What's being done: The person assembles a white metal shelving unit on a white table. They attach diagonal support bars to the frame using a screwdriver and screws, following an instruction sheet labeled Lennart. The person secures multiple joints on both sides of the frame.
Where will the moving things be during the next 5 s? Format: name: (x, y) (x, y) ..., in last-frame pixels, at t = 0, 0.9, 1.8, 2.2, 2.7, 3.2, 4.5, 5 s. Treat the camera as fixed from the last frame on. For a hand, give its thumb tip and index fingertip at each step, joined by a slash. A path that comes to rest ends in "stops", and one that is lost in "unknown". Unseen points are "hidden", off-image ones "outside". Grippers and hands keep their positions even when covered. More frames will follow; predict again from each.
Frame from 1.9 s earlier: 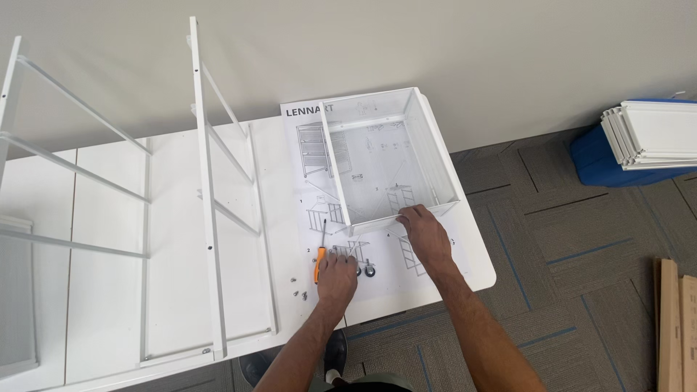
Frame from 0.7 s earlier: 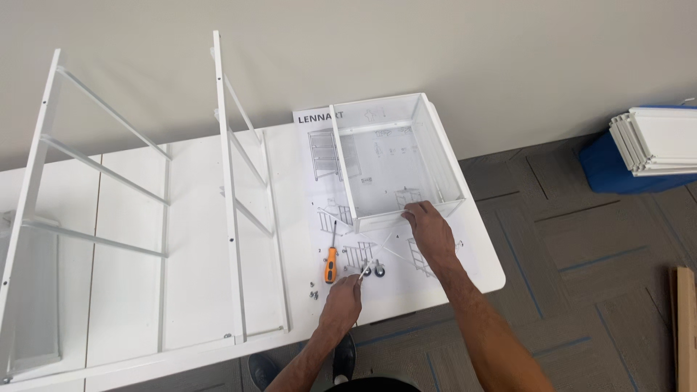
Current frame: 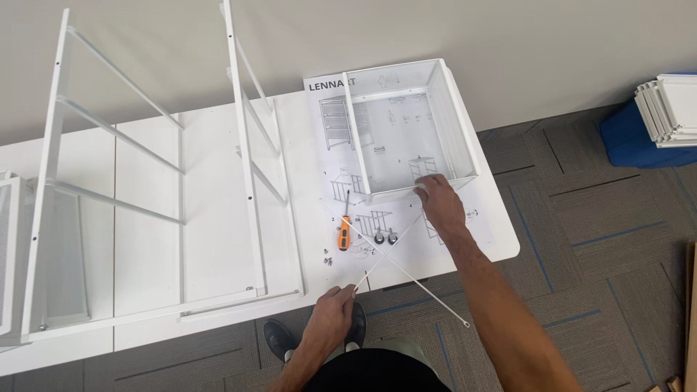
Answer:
white X-shaped cross brace: (384, 255) (317, 246) (147, 126) (150, 128) (135, 131) (129, 136) stops
orange-handled screwdriver: (344, 225) (344, 225) (344, 225) (344, 225) (344, 225) (344, 225) (362, 215) (370, 252)
left hand: (353, 295)/(354, 300) (252, 325)/(264, 289) (104, 190)/(119, 173) (103, 193)/(118, 173) (93, 195)/(99, 164) (66, 323)/(70, 298) (325, 255)/(321, 257) (326, 257)/(331, 251)
right hand: (419, 189)/(418, 183) (316, 257)/(314, 256) (178, 144)/(179, 133) (183, 145)/(187, 136) (156, 151)/(170, 125) (208, 170)/(210, 151) (365, 229)/(363, 227) (391, 254)/(382, 249)

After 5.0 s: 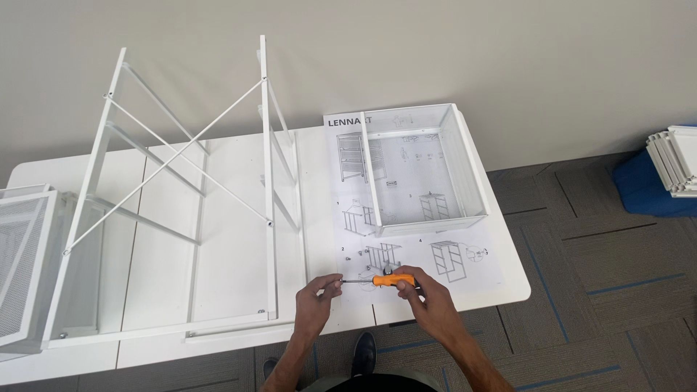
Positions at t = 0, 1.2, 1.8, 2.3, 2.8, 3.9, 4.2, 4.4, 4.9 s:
white X-shaped cross brace: (166, 164) (166, 164) (166, 164) (166, 164) (209, 156) stops
orange-handled screwdriver: (381, 280) (389, 291) (379, 247) (341, 182) (288, 121) (205, 5) (208, 8) (205, 9) outside
small metal screw: (341, 281) (349, 283) (340, 215) (320, 147) (270, 106) (235, 61) (238, 64) stops
left hand: (337, 282)/(341, 277) (358, 290)/(361, 283) (316, 389)/(334, 354) (207, 144)/(221, 139) (237, 109)/(243, 116) (228, 122)/(245, 113) (227, 121)/(248, 106) stops
right hand: (402, 282)/(393, 276) (417, 286)/(398, 283) (404, 259)/(395, 250) (391, 195)/(377, 186) (342, 126)/(347, 125) (248, 9)/(268, 15) (246, 16)/(265, 16) (244, 14)/(261, 16) (242, 11)/(243, 5)

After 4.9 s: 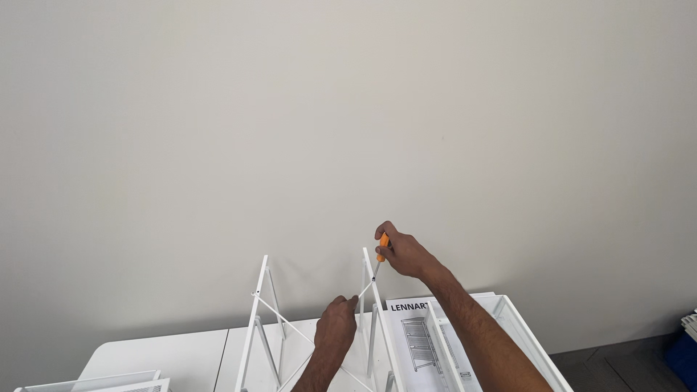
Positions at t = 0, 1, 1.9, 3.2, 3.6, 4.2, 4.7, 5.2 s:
right hand: (382, 247)/(380, 242) (377, 234)/(366, 233) (387, 237)/(372, 229) (375, 237)/(373, 236) (374, 236)/(366, 232) (370, 239)/(372, 240) (364, 247)/(374, 248) (388, 241)/(371, 234)

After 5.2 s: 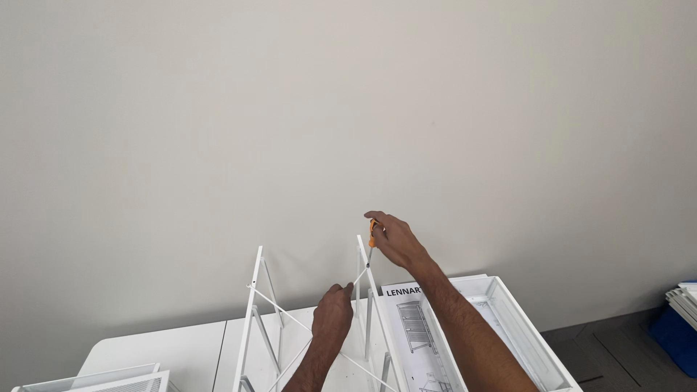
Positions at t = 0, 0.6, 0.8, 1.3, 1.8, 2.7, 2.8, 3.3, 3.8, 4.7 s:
right hand: (381, 226)/(365, 220) (358, 231)/(367, 225) (369, 224)/(366, 213) (377, 224)/(363, 216) (379, 224)/(368, 218) (378, 225)/(364, 215) (369, 225)/(364, 218) (366, 226)/(362, 217) (363, 229)/(363, 225) (360, 231)/(371, 230)

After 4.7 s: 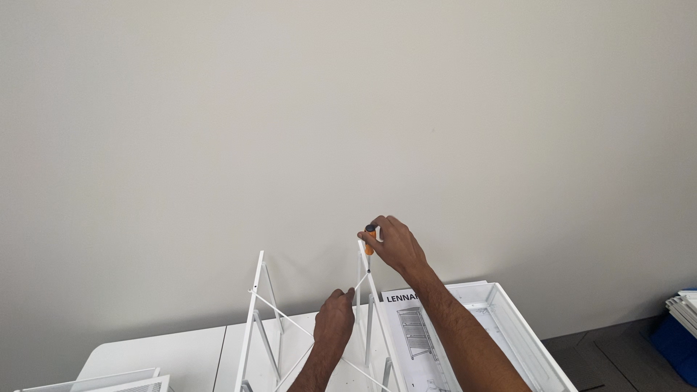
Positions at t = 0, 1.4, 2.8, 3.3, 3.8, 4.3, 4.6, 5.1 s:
orange-handled screwdriver: (369, 247) (367, 250) (369, 247) (371, 248) (372, 250) (382, 258) (391, 267) (422, 332)
left hand: (340, 309)/(350, 289) (338, 309)/(349, 294) (339, 307)/(348, 290) (335, 311)/(348, 292) (336, 309)/(348, 291) (344, 302)/(348, 279) (369, 326)/(369, 322) (374, 376)/(380, 358)
right hand: (361, 235)/(372, 234) (361, 239)/(357, 235) (359, 236)/(361, 230) (382, 239)/(364, 232) (378, 240)/(369, 238) (383, 251)/(385, 244) (396, 258)/(403, 249) (448, 319)/(450, 312)

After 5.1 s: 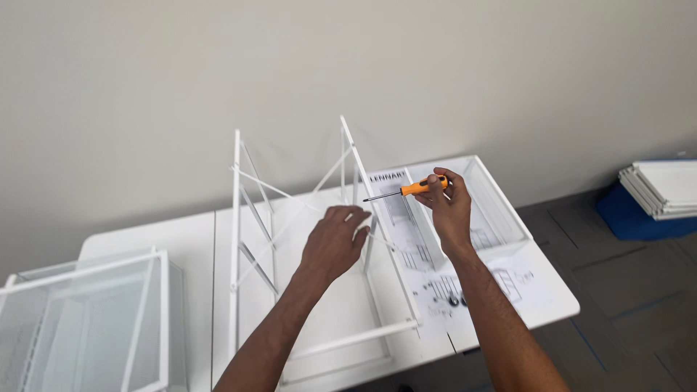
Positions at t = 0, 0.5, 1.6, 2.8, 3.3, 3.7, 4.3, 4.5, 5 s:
orange-handled screwdriver: (408, 189) (481, 305) (483, 302) (488, 286) (468, 277) (452, 261) (455, 230) (440, 220) (428, 222)
small metal screw: hidden hidden (430, 316) (470, 292) (437, 283) (415, 260) (406, 252) stops
left hand: (363, 230)/(368, 216) (433, 345)/(439, 334) (428, 315)/(424, 310) (473, 298)/(466, 288) (422, 283)/(425, 304) (387, 234)/(384, 246) (393, 240)/(384, 247) stops
right hand: (435, 174)/(436, 170) (501, 302)/(499, 296) (500, 301)/(500, 286) (508, 281)/(498, 272) (489, 274)/(479, 265) (474, 260)/(469, 251) (476, 221)/(490, 191) (452, 216)/(460, 181) (437, 218)/(438, 182)

